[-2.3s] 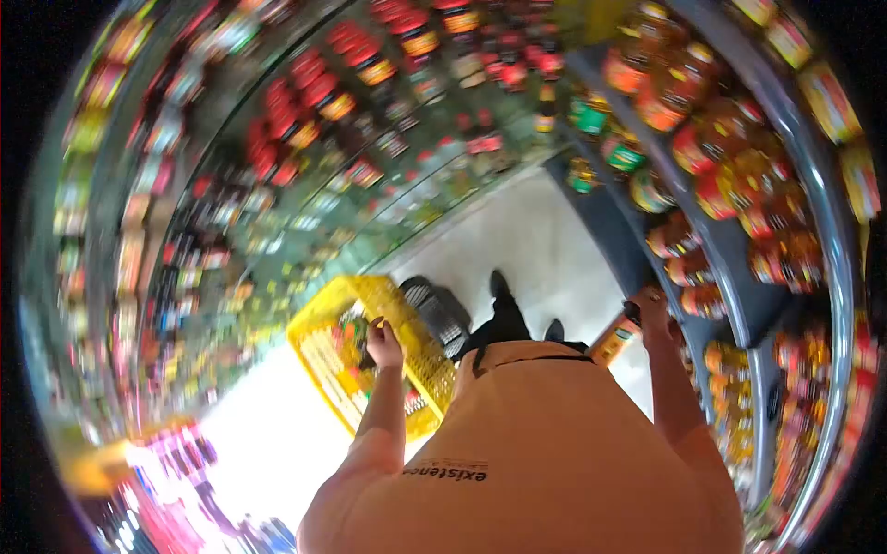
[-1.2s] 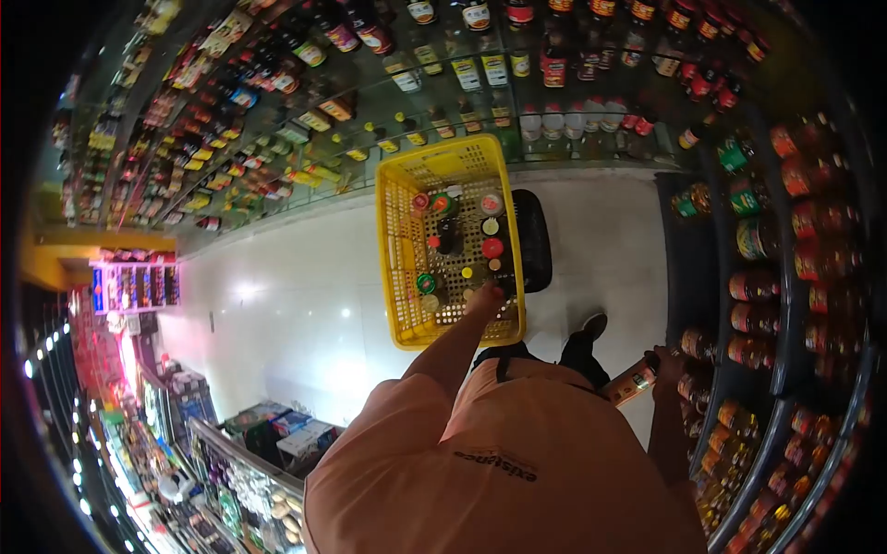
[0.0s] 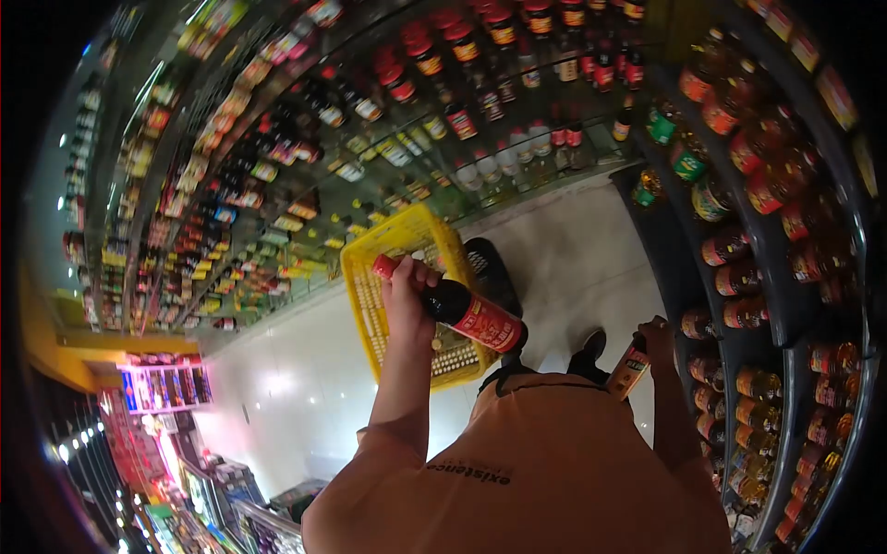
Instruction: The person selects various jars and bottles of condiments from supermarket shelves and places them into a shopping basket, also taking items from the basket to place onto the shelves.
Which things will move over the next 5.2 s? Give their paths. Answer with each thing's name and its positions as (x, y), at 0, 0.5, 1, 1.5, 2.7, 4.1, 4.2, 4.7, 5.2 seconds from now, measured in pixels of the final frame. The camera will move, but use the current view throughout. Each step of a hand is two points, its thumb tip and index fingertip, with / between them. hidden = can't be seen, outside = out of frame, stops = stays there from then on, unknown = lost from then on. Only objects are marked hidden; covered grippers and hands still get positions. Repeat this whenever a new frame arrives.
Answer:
dark bottle with orange label: (631, 367) (685, 343) (691, 304) (672, 281) (668, 261) (692, 275) (694, 292) (679, 339) (578, 382)
dark bottle with red cap and red label: (464, 310) (587, 247) (602, 163) (610, 131) (592, 118) hidden hidden hidden hidden
left hand: (408, 258)/(407, 264) (554, 197)/(551, 201) (597, 148)/(594, 154) (615, 140)/(613, 135) (592, 113)/(593, 113) (519, 232)/(520, 234) (507, 240)/(509, 242) (457, 376)/(453, 377) (467, 460)/(468, 457)
right hand: (641, 326)/(647, 332) (702, 306)/(706, 308) (713, 279)/(714, 281) (694, 270)/(696, 272) (686, 258)/(689, 260) (701, 250)/(704, 254) (702, 263)/(704, 264) (684, 297)/(686, 300) (565, 340)/(570, 341)

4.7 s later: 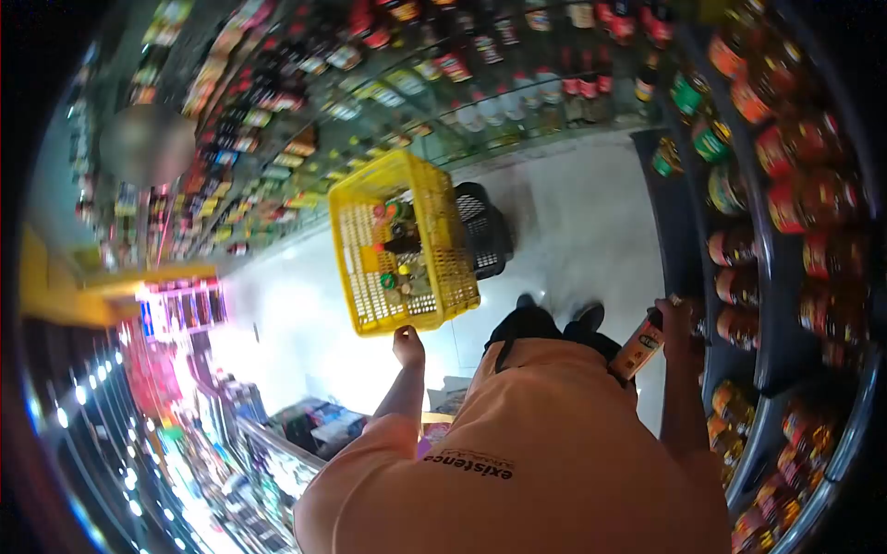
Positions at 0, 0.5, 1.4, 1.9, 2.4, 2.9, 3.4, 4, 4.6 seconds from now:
dark bottle with orange label: (639, 346) (519, 360) (300, 402) (279, 371) (251, 352) (245, 321) (253, 196) (271, 158) hidden
left hand: (411, 327)/(408, 326) (419, 405)/(422, 401) (316, 414)/(312, 407) (289, 382)/(294, 380) (254, 357)/(262, 357) (244, 332)/(247, 327) (279, 337)/(283, 338) (264, 309)/(269, 310) (261, 296)/(259, 300)
right hand: (657, 301)/(659, 305) (511, 315)/(517, 317) (278, 398)/(282, 397) (260, 358)/(267, 356) (239, 333)/(244, 334) (241, 322)/(246, 310) (253, 204)/(257, 191) (269, 167)/(275, 157) (264, 157)/(276, 147)

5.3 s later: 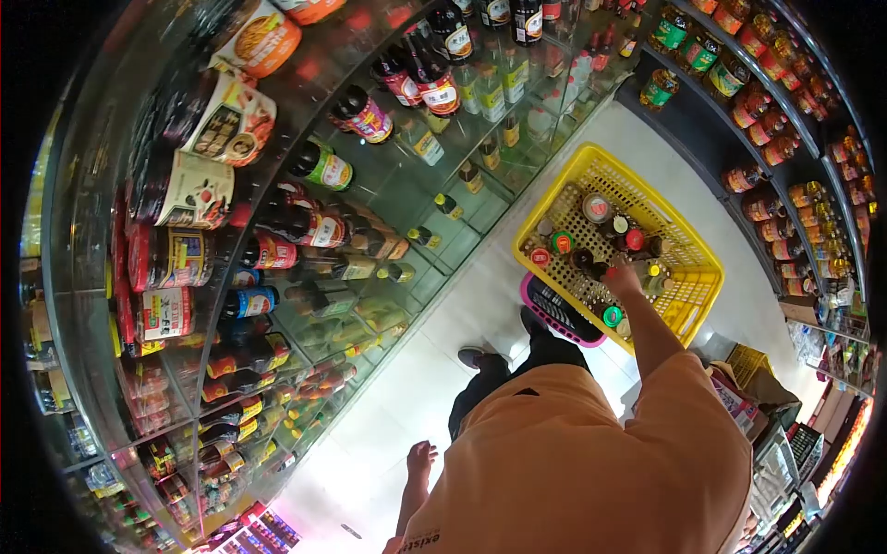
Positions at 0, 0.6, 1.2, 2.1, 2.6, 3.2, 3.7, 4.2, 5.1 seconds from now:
soy sauce bottle with red cap and white label: (600, 270) (617, 268) (454, 365) (476, 93) (482, 38) (515, 6) hidden hidden hidden
sauce jar with black lid and orange label: (583, 259) (583, 259) (583, 259) (583, 259) (583, 259) (583, 259) (583, 259) (581, 262) (512, 324)
left hand: (428, 445)/(429, 442) (447, 426)/(446, 422) (463, 411)/(449, 368) (189, 429)/(163, 448) (185, 417)/(163, 436) (189, 403)/(166, 426) (195, 399)/(168, 423) (192, 403)/(170, 425) (528, 352)/(512, 326)
right hand: (610, 272)/(619, 257) (633, 261)/(635, 259) (450, 313)/(459, 307) (471, 110)/(500, 64) (473, 44)/(490, 13) (515, 77)/(530, 54) (584, 275)/(594, 245) (573, 267)/(586, 250) (573, 301)/(570, 279)

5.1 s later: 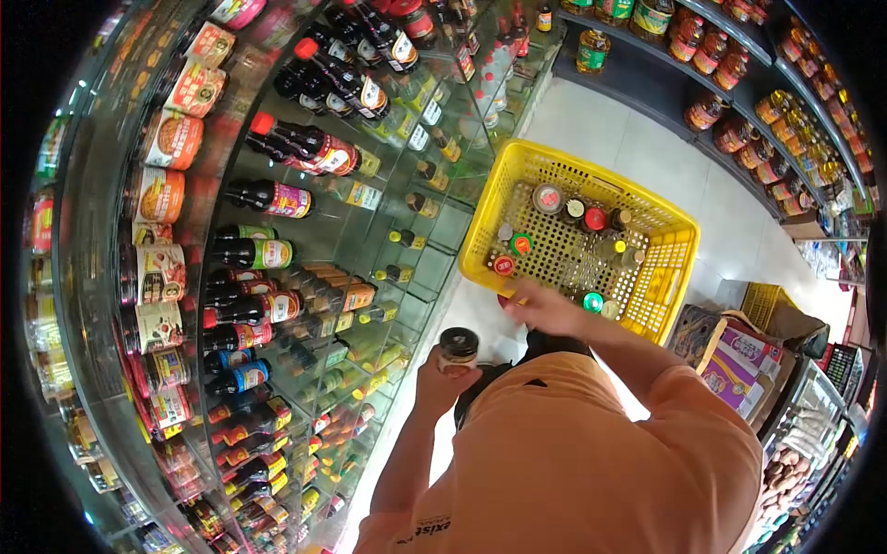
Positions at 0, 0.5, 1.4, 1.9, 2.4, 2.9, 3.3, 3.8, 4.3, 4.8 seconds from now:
sauce jar with black lid and orange label: (457, 350) (427, 384) (401, 419) (371, 468) (360, 458) (336, 455) (305, 495) (317, 468) (188, 330) (151, 225)
clear bottle with yellow cap: (610, 251) (608, 250) (482, 315) (403, 357) (421, 308) (414, 347) (440, 372) (507, 431) (612, 431) (670, 417)
left hand: (477, 374)/(459, 352) (446, 397)/(434, 382) (411, 433)/(406, 417) (373, 477)/(376, 465) (342, 471)/(358, 453) (314, 480)/(326, 450) (300, 519)/(298, 486) (328, 497)/(287, 460) (210, 404)/(128, 366) (156, 238)/(97, 234)
right hand: (509, 316)/(508, 292) (619, 254)/(616, 241) (482, 231)/(491, 233) (375, 329)/(388, 327) (384, 278)/(409, 257) (379, 319)/(390, 320) (413, 373)/(418, 367) (483, 433)/(494, 431) (594, 434)/(606, 434) (665, 413)/(672, 414)

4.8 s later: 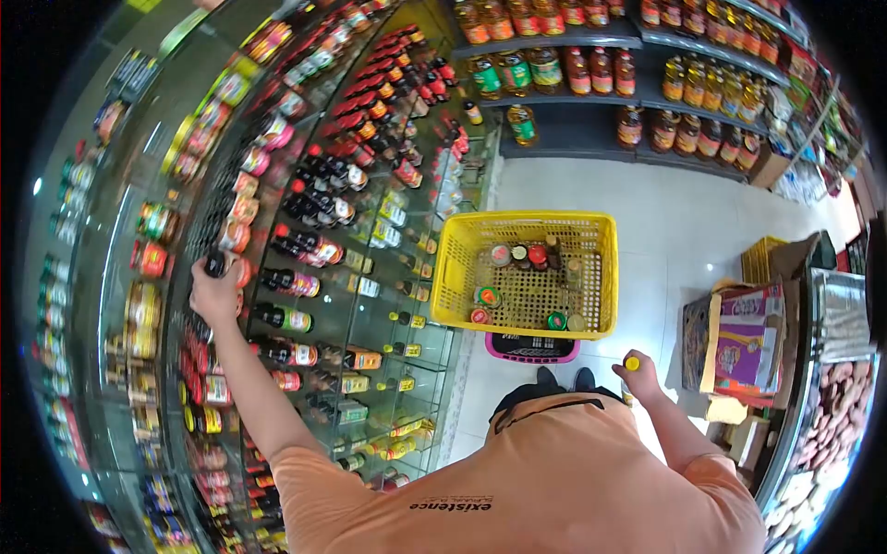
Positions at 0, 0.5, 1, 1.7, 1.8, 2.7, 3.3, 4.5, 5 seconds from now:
clear bottle with yellow cap: (629, 375) (625, 366) (675, 371) (739, 399) hidden hidden hidden (575, 84) (556, 76)
clear bottle with gold cap: (571, 273) (571, 273) (571, 273) (576, 271) (575, 270) (542, 202) (529, 144) (394, 226) hidden
left hand: (235, 264)/(203, 260) (233, 258)/(208, 258) (489, 271)/(482, 267) (586, 273)/(570, 256) (586, 269)/(574, 252) (536, 162)/(527, 171) (499, 101)/(499, 109) (388, 197)/(387, 203) (382, 217)/(379, 220)
right hand: (615, 369)/(625, 369) (611, 360)/(620, 362) (663, 367)/(671, 367) (730, 401)/(734, 397) (738, 393)/(742, 390) (706, 198)/(710, 198) (683, 138)/(685, 134) (566, 86)/(569, 83) (544, 67)/(547, 67)

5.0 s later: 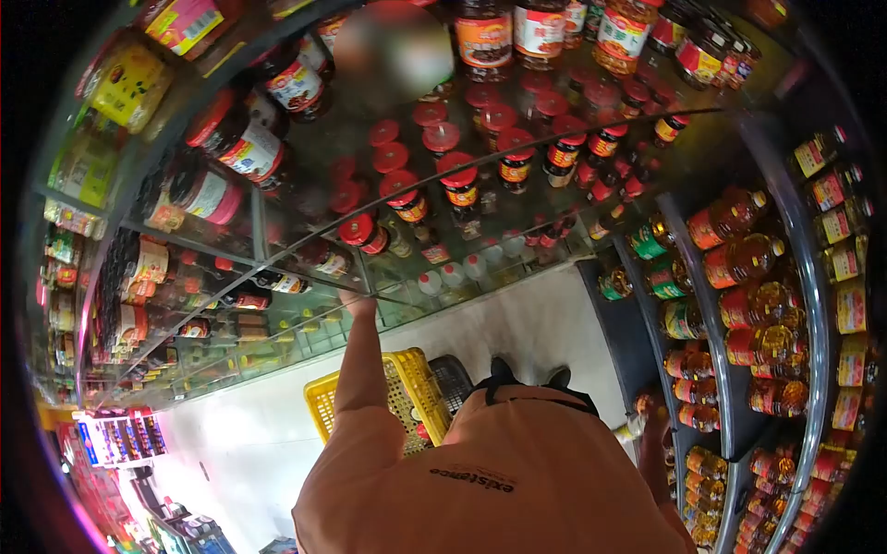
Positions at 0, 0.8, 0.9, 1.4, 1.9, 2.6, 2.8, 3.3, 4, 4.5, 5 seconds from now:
clear bottle with yellow cap: (633, 425) (559, 330) (546, 323) (459, 288) (409, 287) (391, 260) (397, 262) hidden hidden hidden hidden
dark vinegar bottle with gold cap and maroon label: hidden hidden hidden hidden hidden hidden hidden hidden (438, 443) (401, 475) (404, 442)
left hand: (355, 273)/(353, 268) (561, 349)/(555, 318) (552, 338)/(544, 312) (454, 294)/(443, 294) (422, 277)/(406, 276) (396, 253)/(379, 258) (394, 250)/(375, 252) (446, 306)/(437, 306) (434, 448)/(422, 450) (369, 493)/(369, 498) (305, 467)/(310, 446)
right hand: (650, 400)/(651, 402) (544, 320)/(555, 319) (530, 320)/(543, 314) (568, 308)/(564, 295) (634, 314)/(630, 304) (655, 305)/(654, 307) (659, 303)/(661, 304) (640, 292)/(640, 292) (555, 329)/(558, 325) (414, 420)/(409, 415) (348, 461)/(357, 468)

